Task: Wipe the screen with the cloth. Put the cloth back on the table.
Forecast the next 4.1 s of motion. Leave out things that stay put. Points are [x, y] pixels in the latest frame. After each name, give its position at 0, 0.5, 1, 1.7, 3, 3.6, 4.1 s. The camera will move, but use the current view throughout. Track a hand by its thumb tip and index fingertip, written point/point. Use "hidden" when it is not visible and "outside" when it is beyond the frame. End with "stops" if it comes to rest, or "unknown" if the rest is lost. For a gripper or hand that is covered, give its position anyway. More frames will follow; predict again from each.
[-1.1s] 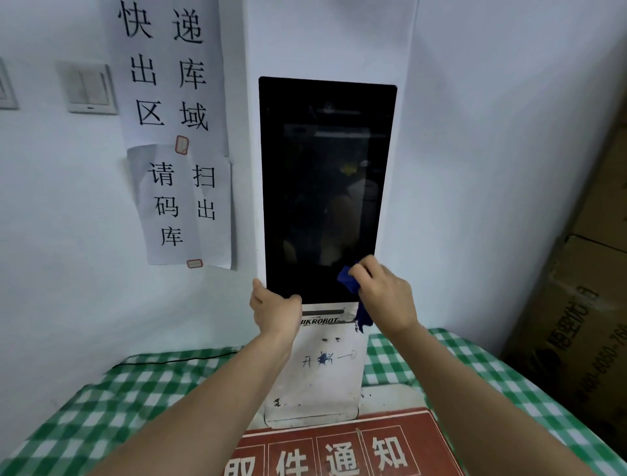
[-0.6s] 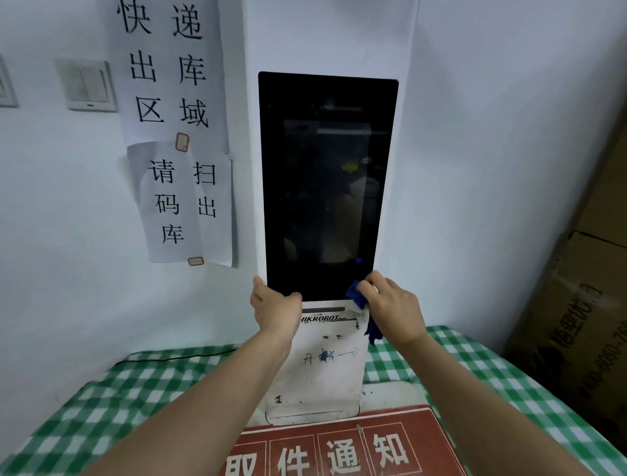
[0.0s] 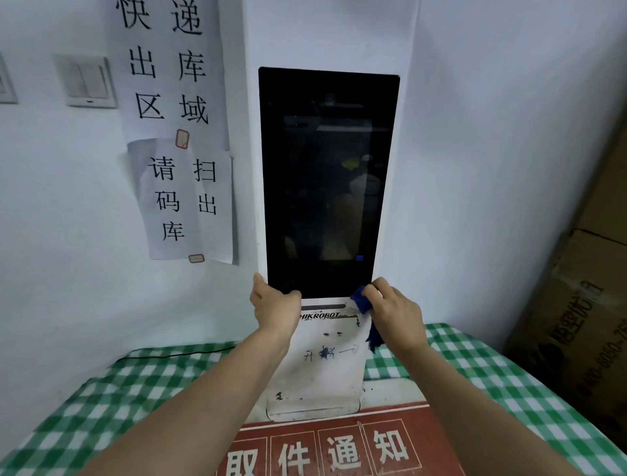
blue cloth: [366, 310] [346, 310] [304, 317] [263, 335] [467, 349] [512, 348] [505, 404]
left hand: [291, 294]/[254, 272] [282, 295]/[260, 272] [265, 288]/[265, 278] [247, 297]/[259, 302] [476, 340]/[447, 324] [496, 339]/[483, 333] [478, 389]/[485, 381]
right hand: [387, 320]/[374, 302] [352, 300]/[358, 292] [306, 312]/[313, 299] [258, 303]/[260, 297] [465, 308]/[449, 327] [523, 323]/[515, 326] [527, 391]/[507, 380]

